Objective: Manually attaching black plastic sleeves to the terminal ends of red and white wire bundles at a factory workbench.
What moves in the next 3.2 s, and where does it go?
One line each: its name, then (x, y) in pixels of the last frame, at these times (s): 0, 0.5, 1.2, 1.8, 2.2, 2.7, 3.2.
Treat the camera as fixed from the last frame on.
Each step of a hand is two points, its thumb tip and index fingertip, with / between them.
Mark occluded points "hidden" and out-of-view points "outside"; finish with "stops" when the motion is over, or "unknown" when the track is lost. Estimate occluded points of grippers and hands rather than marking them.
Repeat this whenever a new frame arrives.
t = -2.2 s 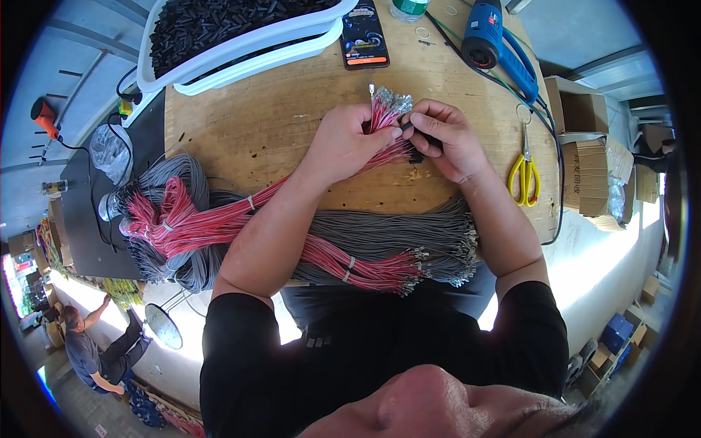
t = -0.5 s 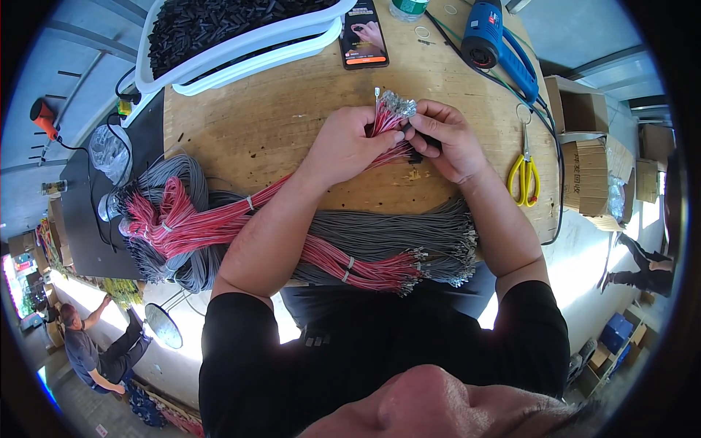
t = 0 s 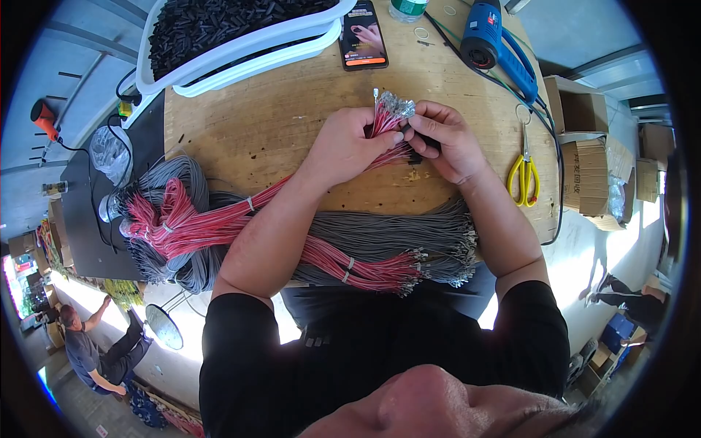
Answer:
red and white wire bundle with metal terminals: (386, 122) (386, 122) (387, 123) (388, 123) (384, 122) (373, 116) (370, 114)
left hand: (397, 137)/(386, 133) (397, 138)/(385, 134) (391, 139)/(388, 132) (397, 141)/(386, 134) (395, 139)/(391, 136) (388, 129)/(388, 125) (386, 127)/(387, 119)
right hand: (416, 117)/(410, 117) (415, 117)/(410, 117) (415, 117)/(410, 118) (416, 116)/(410, 118) (415, 118)/(409, 119) (426, 104)/(418, 106) (423, 101)/(411, 102)

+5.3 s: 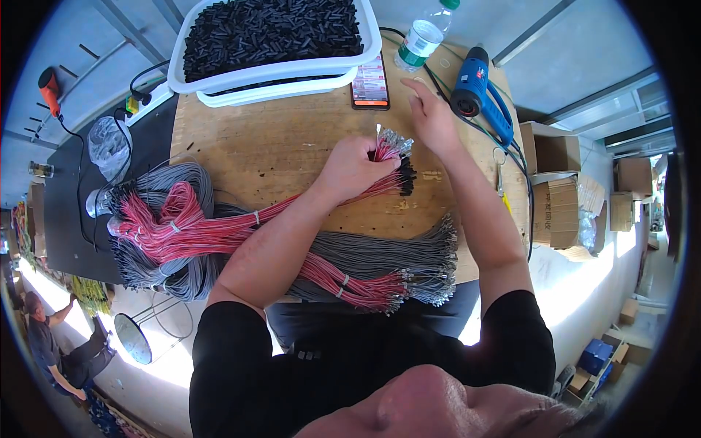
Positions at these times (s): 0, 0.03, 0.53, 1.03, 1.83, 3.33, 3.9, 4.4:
red and white wire bundle with metal terminals: (386, 154) (386, 154) (391, 153) (389, 151) (383, 151) (375, 143) stops
handful of black plastic sleeves: hidden hidden hidden (433, 102) (433, 150) stops
right hand: (413, 98)/(406, 82) (409, 91)/(403, 74) (390, 67)/(387, 58) (425, 77)/(416, 81) (429, 133)/(421, 129) (409, 148)/(406, 138) (410, 147)/(405, 139) (412, 143)/(408, 137)

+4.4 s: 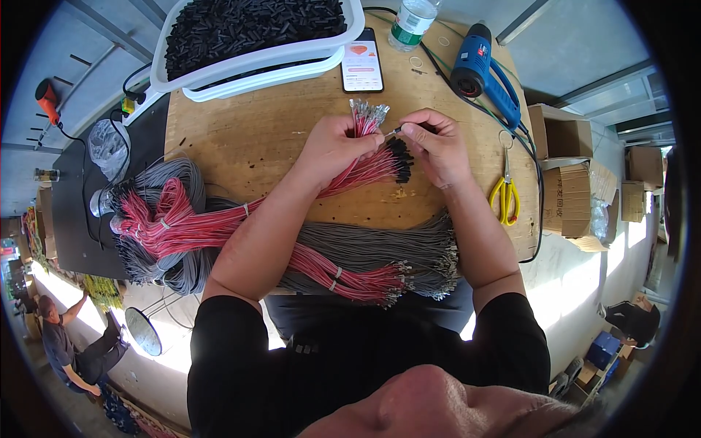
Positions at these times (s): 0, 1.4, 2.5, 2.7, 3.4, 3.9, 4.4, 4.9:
red and white wire bundle with metal terminals: (366, 127) (368, 131) (363, 124) (360, 123) (369, 135) (360, 130) (358, 128) (348, 133)
handful of black plastic sleeves: (425, 129) (417, 148) hidden hidden (418, 138) (422, 130) stops
left hand: (381, 141)/(379, 140) (382, 145)/(381, 144) (375, 134)/(377, 132) (373, 131)/(375, 129) (376, 154)/(376, 138) (369, 145)/(378, 137) (368, 143)/(376, 136) (364, 143)/(364, 139)
right hand: (406, 126)/(402, 121) (407, 129)/(398, 129) (391, 147)/(391, 135) (393, 150)/(393, 142) (391, 138)/(389, 132) (397, 126)/(394, 123) (393, 130)/(391, 130) (381, 141)/(375, 136)

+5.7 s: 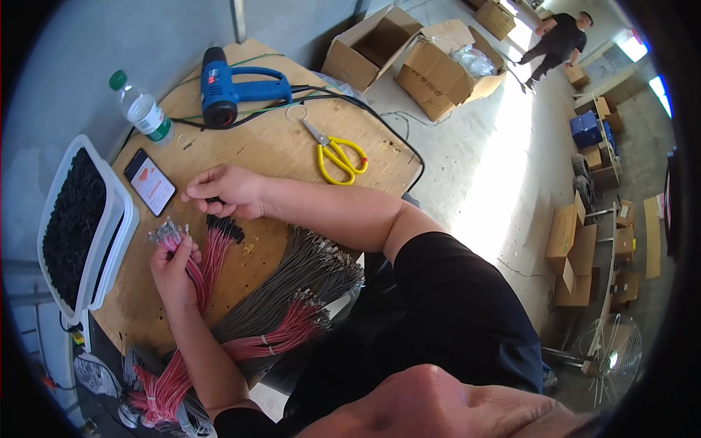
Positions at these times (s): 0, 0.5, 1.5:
red and white wire bundle with metal terminals: (172, 244) (181, 233) (185, 232)
left hand: (186, 237)/(185, 234) (196, 230)/(196, 228) (199, 232)/(200, 235)
right hand: (192, 188)/(189, 198) (201, 206)/(198, 205) (204, 209)/(200, 205)

